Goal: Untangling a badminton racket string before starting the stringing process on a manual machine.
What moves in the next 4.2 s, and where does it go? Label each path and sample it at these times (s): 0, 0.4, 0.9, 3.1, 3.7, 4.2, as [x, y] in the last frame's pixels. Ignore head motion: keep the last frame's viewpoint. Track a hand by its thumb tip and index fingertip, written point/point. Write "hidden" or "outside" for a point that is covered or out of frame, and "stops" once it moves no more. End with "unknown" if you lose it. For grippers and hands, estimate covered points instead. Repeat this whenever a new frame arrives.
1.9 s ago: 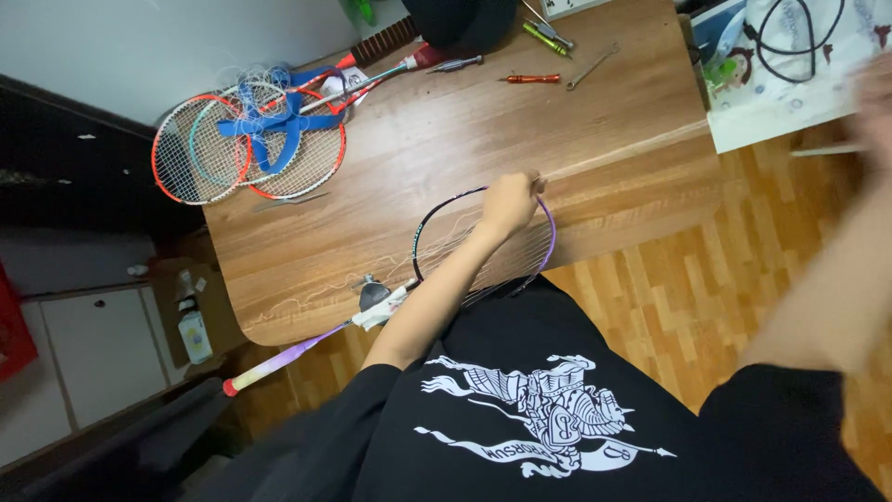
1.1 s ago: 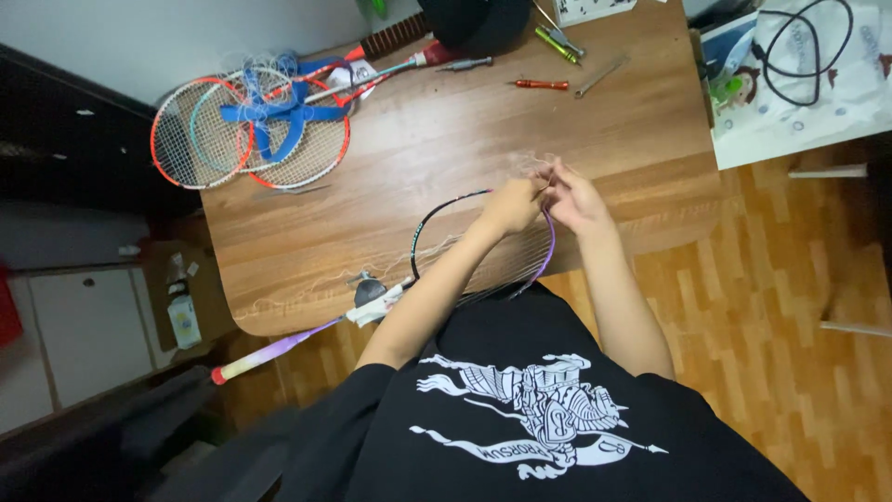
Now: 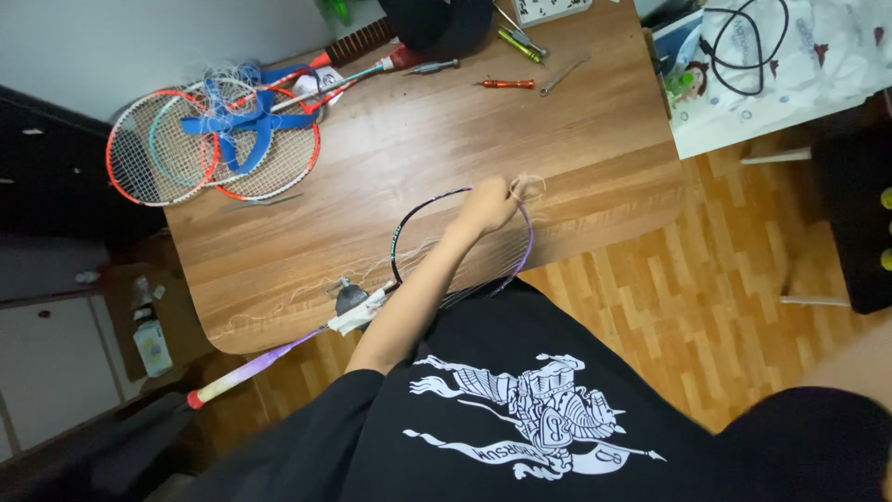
white racket string: [528, 187] [572, 171] [592, 163] [633, 206] [744, 177] [603, 166]
left hand: [526, 189]/[510, 199] [566, 172]/[560, 180] [576, 179]/[588, 150] [557, 168]/[554, 169] [695, 198]/[709, 191] [577, 176]/[583, 190]
right hand: [802, 172]/[807, 147] [517, 207]/[534, 163] [587, 176]/[580, 169] unknown

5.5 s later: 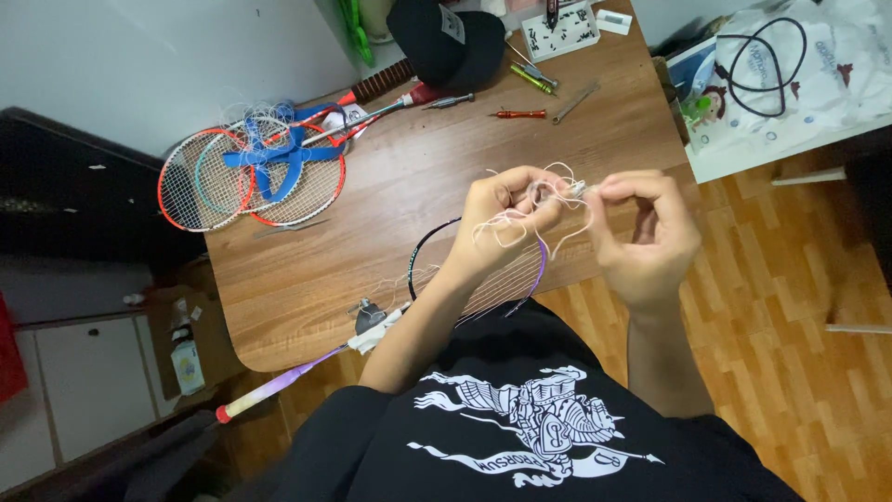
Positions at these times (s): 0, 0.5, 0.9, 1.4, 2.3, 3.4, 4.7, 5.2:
white racket string: [555, 199] [551, 197] [562, 206] [560, 201] [596, 206] [615, 156] [595, 193] [600, 222]
left hand: [565, 204]/[566, 189] [567, 205]/[566, 191] [572, 218]/[572, 210] [541, 208]/[557, 216] [533, 202]/[534, 215] [469, 136]/[480, 125] [585, 204]/[592, 195] [584, 233]/[561, 235]
right hand: [588, 198]/[613, 190] [579, 203]/[586, 195] [579, 193]/[593, 182] [674, 145]/[684, 138] [603, 195]/[605, 180] [634, 166]/[613, 190] [601, 204]/[611, 193] [608, 235]/[608, 235]

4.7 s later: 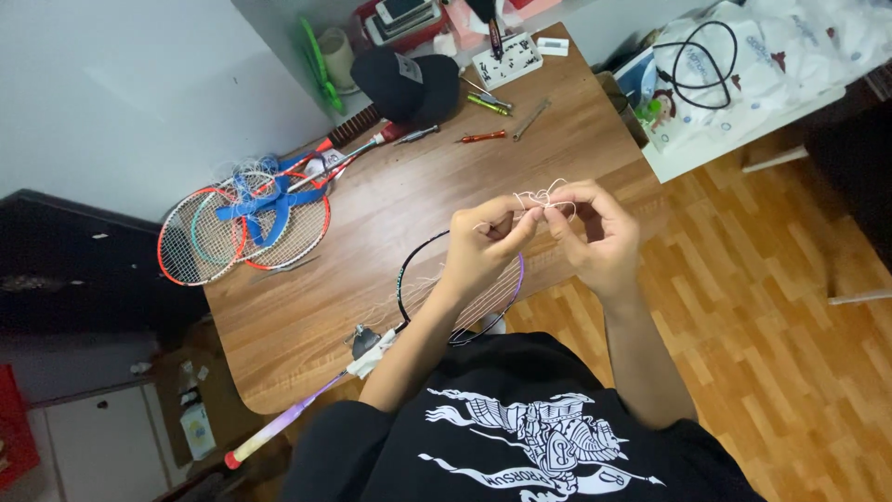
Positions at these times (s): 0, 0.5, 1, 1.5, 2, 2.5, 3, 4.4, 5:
white racket string: [542, 202] [549, 230] [558, 226] [556, 214] [552, 207] [536, 192] [538, 211] [142, 412] [230, 385]
left hand: [535, 213]/[541, 204] [540, 240]/[519, 245] [561, 246]/[561, 240] [558, 236]/[550, 238] [556, 227]/[554, 222] [512, 195]/[507, 192] [497, 279]/[506, 273] outside [169, 424]/[186, 416]
right hand: [549, 211]/[556, 201] [561, 240]/[561, 239] [573, 244]/[575, 234] [575, 235]/[586, 225] [568, 225]/[576, 218] [608, 211]/[603, 210] [606, 111]/[619, 93] [191, 383]/[177, 377] outside

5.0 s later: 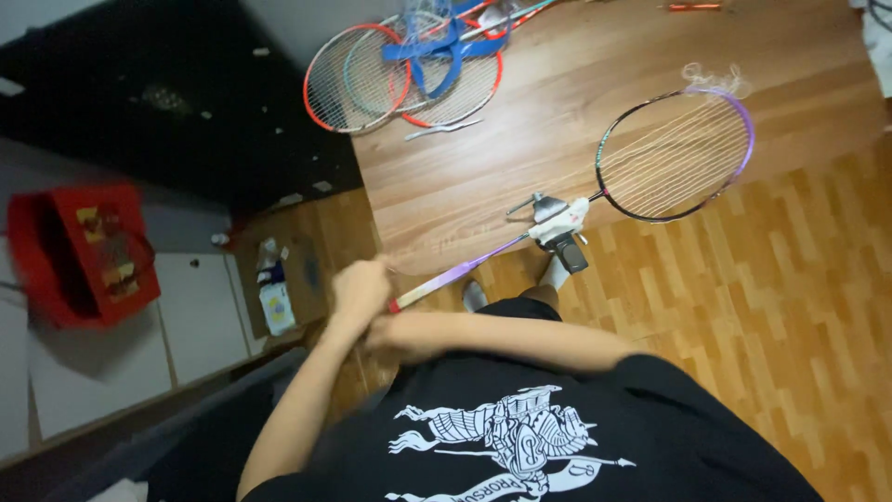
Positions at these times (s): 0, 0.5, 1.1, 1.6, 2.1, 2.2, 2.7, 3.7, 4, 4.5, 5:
white racket string: [418, 254] [475, 176] [549, 189] [645, 157] [713, 98] [722, 96] [763, 61] [841, 84] [839, 76] [851, 71] [815, 89]
left hand: [384, 275]/[396, 271] [249, 188]/[254, 183] [257, 227]/[263, 221] [249, 259]/[271, 253] [376, 196]/[368, 184] [447, 168]/[441, 154] [693, 185]/[703, 190] [817, 101]/[807, 101] [799, 93]/[792, 99] [809, 82]/[799, 80] [792, 100]/[786, 88]
right hand: [387, 358]/[373, 353] [701, 181]/[703, 177] [813, 60]/[820, 56] [815, 63]/[803, 62] [766, 61]/[771, 77] [754, 60]/[758, 64] [763, 77]/[753, 74] [860, 50]/[845, 63] outside outside [816, 84]/[802, 82]

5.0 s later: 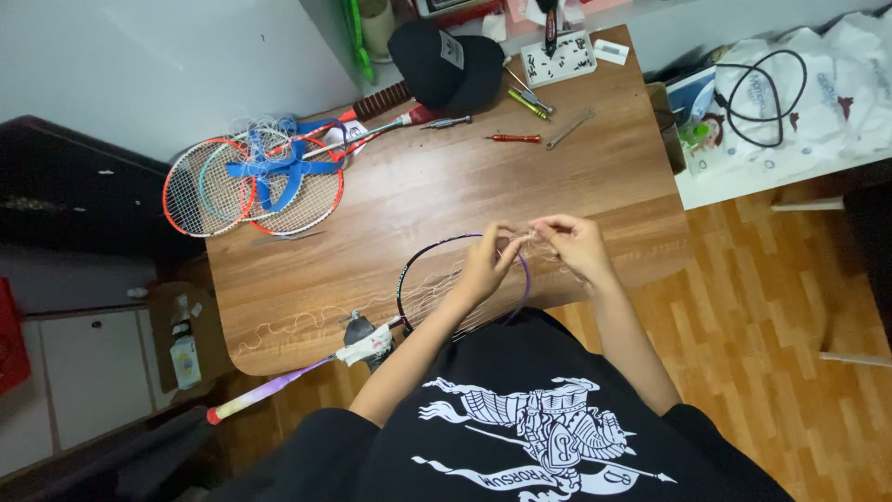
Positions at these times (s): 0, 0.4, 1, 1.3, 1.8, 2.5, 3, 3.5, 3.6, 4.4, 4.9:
white racket string: [534, 236] [540, 233] [536, 227] [534, 223] [531, 224] [531, 216] stops
left hand: [519, 243]/[515, 231] [534, 242]/[535, 240] stops
right hand: [534, 232]/[529, 226] [545, 229]/[545, 215] [545, 228]/[546, 220] [544, 231]/[542, 223] [542, 232]/[541, 224] [542, 238]/[542, 231] [545, 237]/[547, 233] [546, 235]/[541, 228] stops

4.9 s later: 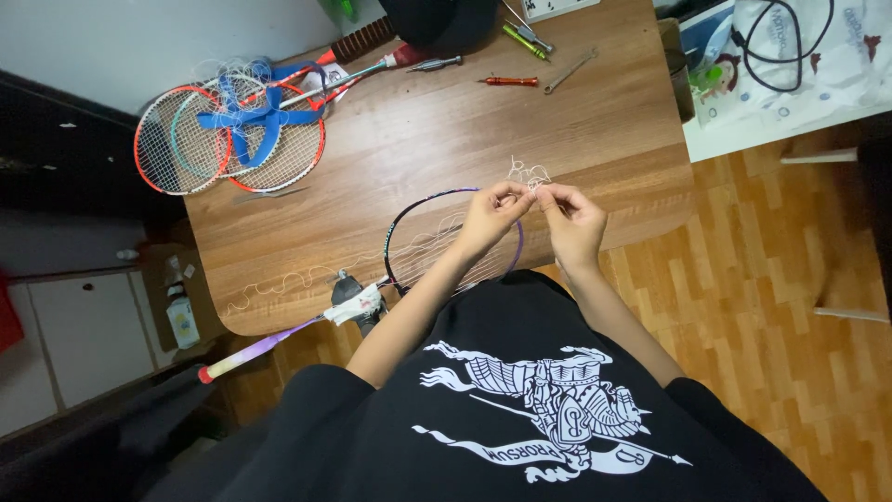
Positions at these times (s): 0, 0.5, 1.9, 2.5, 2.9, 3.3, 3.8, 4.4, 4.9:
left hand: [531, 197]/[531, 197] [527, 197]/[529, 198] [525, 193]/[529, 196] [525, 191]/[531, 194] [521, 190]/[522, 191] [520, 191]/[519, 192] stops
right hand: [541, 193]/[540, 187] [538, 197]/[539, 190] [558, 181]/[555, 180] [534, 193]/[535, 183] [536, 192]/[534, 187] [536, 187]/[533, 185] [540, 180]/[541, 179] [538, 193]/[535, 173] [537, 189]/[537, 184]

